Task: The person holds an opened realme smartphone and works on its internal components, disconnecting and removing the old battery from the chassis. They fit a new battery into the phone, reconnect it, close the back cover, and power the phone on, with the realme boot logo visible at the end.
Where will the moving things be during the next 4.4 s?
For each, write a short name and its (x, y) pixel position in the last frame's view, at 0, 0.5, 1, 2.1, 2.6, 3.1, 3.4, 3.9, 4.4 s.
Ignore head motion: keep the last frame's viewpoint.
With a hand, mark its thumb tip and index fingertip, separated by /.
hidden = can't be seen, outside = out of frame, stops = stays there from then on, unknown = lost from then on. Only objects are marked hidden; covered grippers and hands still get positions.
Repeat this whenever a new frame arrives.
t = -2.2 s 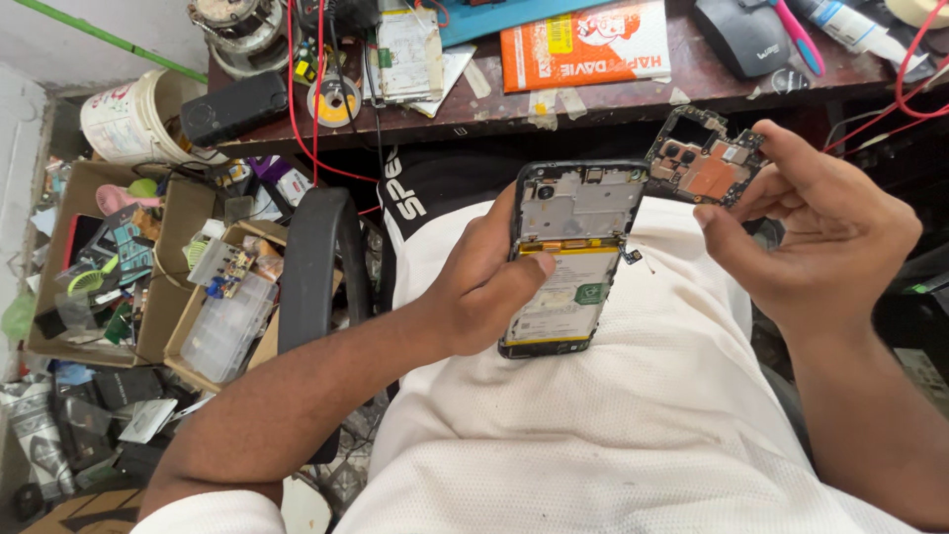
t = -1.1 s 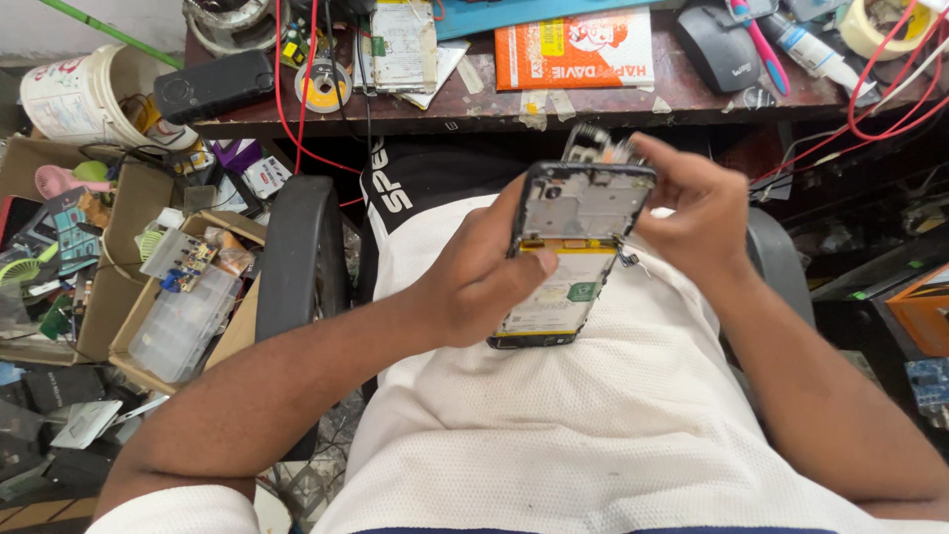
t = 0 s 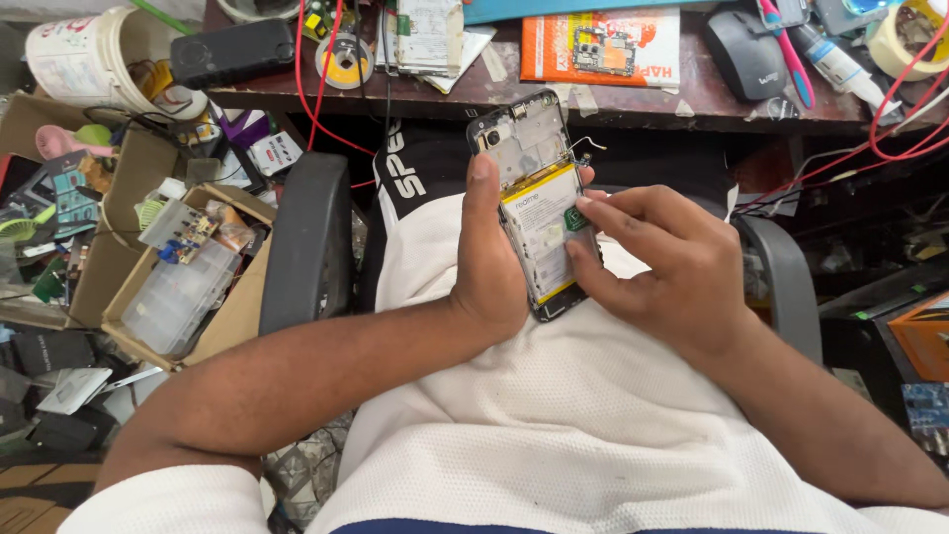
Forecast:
opened smartphone chassis: (538, 205) (541, 207) (552, 208) (554, 209) (545, 207) (534, 206) (565, 212) (615, 235) (600, 293)
yellow-edged realme battery: (547, 233) (552, 236) (565, 236) (572, 243) (568, 235) (559, 234) (590, 243) (634, 248) (626, 311)
small camera module: (492, 138) (498, 143) (517, 146) (521, 149) (508, 147) (490, 142) (537, 164) hidden hidden
left hand: (471, 163)/(565, 157) (485, 173)/(540, 151) (490, 181)/(575, 164) (579, 213)/(573, 171) (579, 235)/(570, 171) (562, 227)/(554, 165) (533, 215)/(591, 187) (582, 241)/(647, 200) (575, 315)/(626, 246)
right hand: (577, 244)/(586, 204) (579, 227)/(591, 214) (586, 234)/(602, 228) (596, 266)/(617, 243) (610, 247)/(617, 242) (598, 250)/(624, 227) (581, 264)/(607, 241) (629, 278)/(640, 281) (641, 348)/(640, 343)

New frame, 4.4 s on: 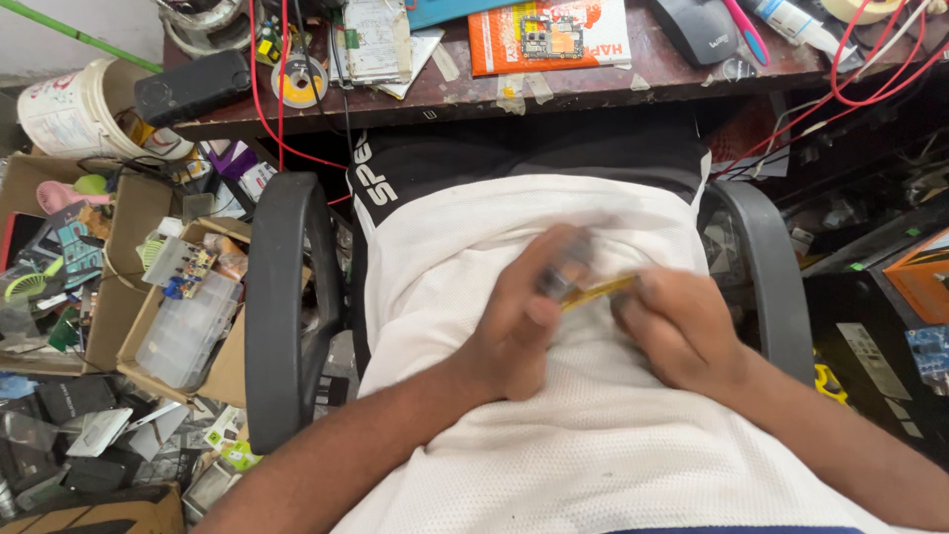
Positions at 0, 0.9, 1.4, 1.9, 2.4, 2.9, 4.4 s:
opened smartphone chassis: (564, 274) (516, 211) (518, 207) (525, 206) (493, 215) (490, 215) (489, 223)
yellow-edged realme battery: (599, 291) (751, 366) (615, 433) stops
small camera module: hidden (452, 150) (459, 145) (475, 141) (457, 234) (446, 233) (420, 199)
left hand: (532, 299)/(590, 225) (473, 206)/(568, 191) (495, 235)/(561, 186) (478, 201)/(570, 197) (464, 287)/(529, 184) (441, 286)/(538, 183) (421, 253)/(550, 201)
right hand: (628, 327)/(627, 322) (729, 342)/(745, 328) (591, 286)/(597, 233) (586, 250)/(581, 247) (626, 374)/(638, 350) (647, 335)/(664, 321) (691, 391)/(716, 361)

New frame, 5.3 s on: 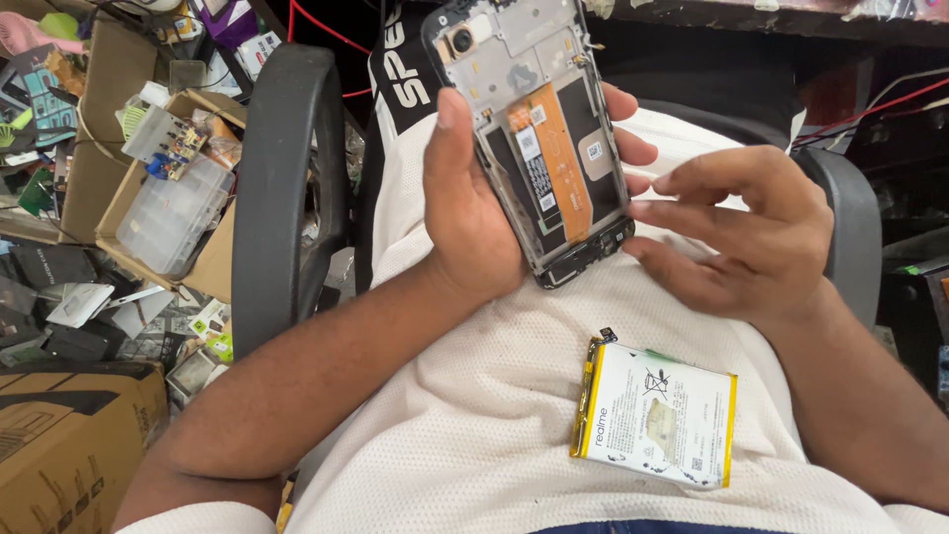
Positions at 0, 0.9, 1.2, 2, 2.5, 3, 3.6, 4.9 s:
opened smartphone chassis: (537, 136) (559, 141) (570, 138) (568, 138) (568, 134) (524, 118) (531, 135) (536, 136)
black loudspeaker module: (586, 255) (579, 252) (577, 254) (572, 266) (569, 263) (592, 269) (614, 305) (630, 294)
small camera module: (461, 40) (521, 87) (546, 79) (539, 65) (535, 44) (427, 12) hidden hidden
left hand: (429, 92)/(598, 121) (495, 173)/(590, 108) (504, 173)/(593, 107) (499, 137)/(610, 116) (501, 126)/(615, 125) (396, 72)/(579, 84) (368, 88)/(573, 97) (370, 96)/(583, 110)
right hand: (634, 243)/(651, 211) (590, 263)/(597, 240) (594, 266)/(600, 240) (591, 272)/(588, 246) (600, 256)/(598, 246) (620, 287)/(615, 276) (641, 305)/(626, 301) (652, 308)/(649, 299)

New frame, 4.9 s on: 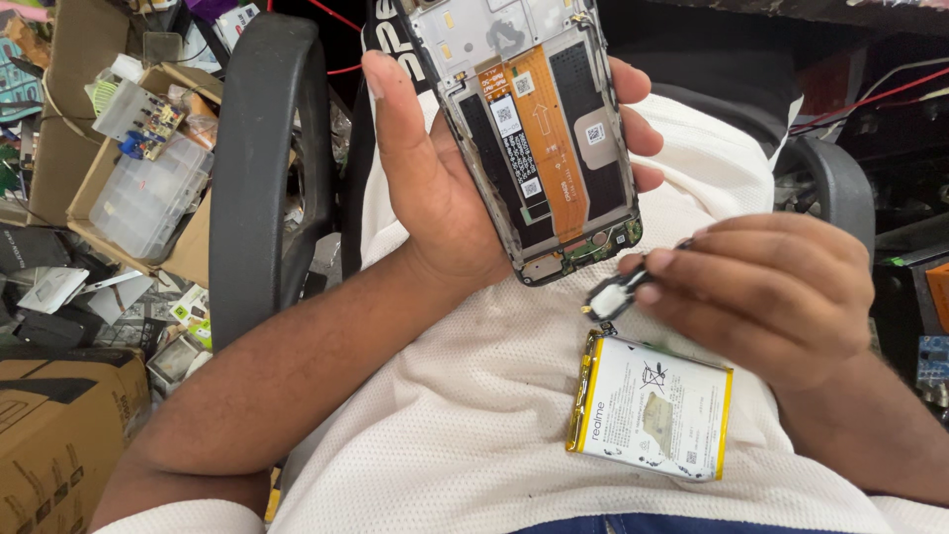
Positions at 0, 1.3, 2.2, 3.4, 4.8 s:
opened smartphone chassis: (534, 122) (545, 121) (511, 117) (555, 124) (597, 119)
yellow-edged realme battery: (651, 405) (651, 405) (651, 405) (651, 405) (671, 214)
black loudspeaker module: (626, 288) (573, 255) (568, 223) (589, 257) (565, 263)
small camera module: hidden hidden (442, 32) (468, 46) (553, 26)
left hand: (357, 74)/(583, 95) (422, 50)/(598, 75) (413, 113)/(564, 73) (487, 73)/(613, 85) (578, 183)/(633, 81)
right hand: (647, 302)/(645, 293) (622, 251)/(642, 171) (581, 230)/(639, 151) (689, 380)/(662, 315) (715, 216)/(720, 141)

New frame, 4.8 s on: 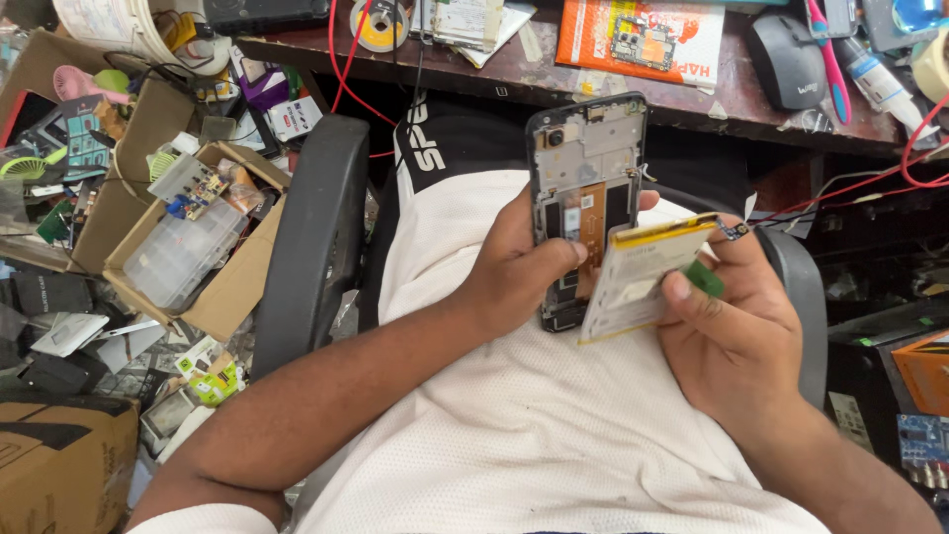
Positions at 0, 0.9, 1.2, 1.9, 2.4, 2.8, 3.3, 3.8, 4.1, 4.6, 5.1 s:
opened smartphone chassis: (587, 205) (588, 206) (582, 211) (579, 227) (611, 257) (634, 264) (580, 233) (565, 224) (567, 223) (600, 230) (600, 220)
yellow-edged realme battery: (645, 277) (602, 247) (599, 249) (593, 265) (623, 284) (633, 288) (585, 273) (576, 266) (578, 265) (599, 266) (596, 256)
black loudspeaker module: (562, 317) (580, 314) (583, 314) (584, 318) (584, 319) (584, 320) (584, 321) (580, 325) (580, 324) (589, 323) (585, 318)
small camera module: (555, 138) (560, 157) (548, 162) (544, 197) hidden hidden hidden (514, 156) (518, 156) (577, 156) (573, 138)
left hand: (572, 252)/(614, 178) (564, 265)/(588, 175) (561, 268)/(584, 182) (579, 267)/(605, 193) (604, 310)/(624, 214) (616, 320)/(641, 219) (577, 235)/(574, 188) (599, 238)/(574, 187) (601, 234)/(574, 185) (618, 245)/(601, 186) (608, 220)/(601, 161)
right hand: (683, 283)/(683, 225) (625, 251)/(645, 202) (616, 246)/(638, 203) (617, 266)/(636, 232) (657, 280)/(722, 226) (692, 234)/(714, 217) (676, 213)/(668, 201) (658, 203)/(647, 194) (656, 205)/(646, 193) (698, 202)/(682, 195) (627, 38)/outside

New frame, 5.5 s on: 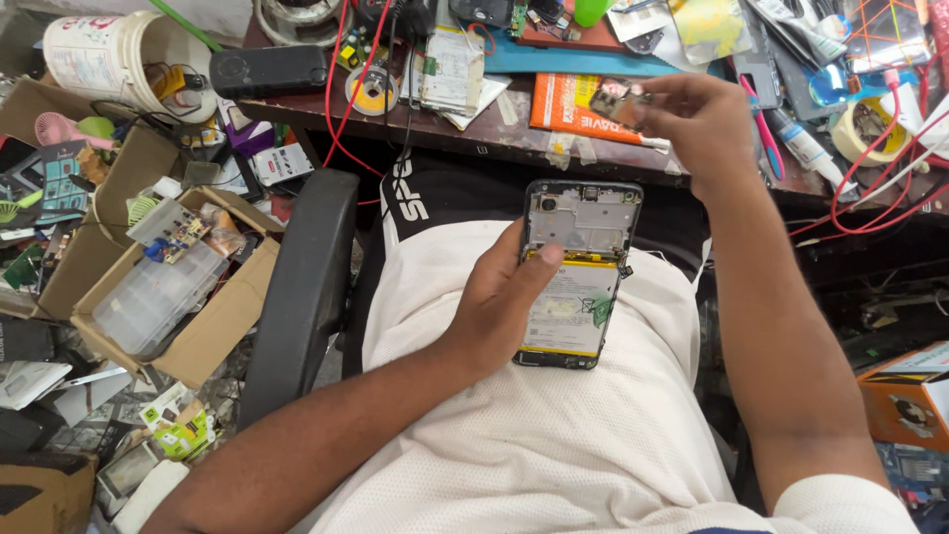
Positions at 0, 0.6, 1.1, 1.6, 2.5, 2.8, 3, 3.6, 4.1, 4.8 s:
opened smartphone chassis: (575, 273) (575, 272) (568, 262) (569, 255) (572, 258) (586, 260) (605, 267) (591, 266) (599, 274) (614, 276)
phone motherboard: (620, 104) (640, 168) (599, 182) (615, 160) (615, 176) (636, 177) (660, 189) (635, 194) (642, 211) (634, 242)
yellow-edged realme battery: (569, 306) (569, 305) (565, 289) (565, 285) (567, 285) (579, 283) (600, 289) (584, 289) (588, 300) (602, 305)
black loudspeaker module: (558, 360) (556, 359) (554, 349) (556, 342) (551, 342) (561, 343) (575, 342) (566, 344) (566, 346) (575, 343)
small camera module: (547, 203) (566, 200) (559, 190) (548, 177) (544, 166) (518, 96) (529, 93) (562, 84) (590, 77) (590, 77)
left hand: (554, 251)/(573, 220) (541, 235)/(586, 242) (524, 204)/(562, 222) (534, 194)/(529, 162) (522, 171)/(526, 171) (507, 93)/(512, 102) (542, 89)/(537, 87) (589, 121)/(594, 132) (593, 250)/(607, 181) (603, 277)/(617, 186)
right hand: (625, 98)/(629, 70) (689, 171)/(693, 135) (654, 183)/(653, 159) (672, 162)/(666, 146) (663, 172)/(656, 160) (674, 177)/(658, 168) (694, 188)/(677, 181) (670, 197)/(661, 186) (700, 207)/(695, 193) (678, 249)/(697, 221)

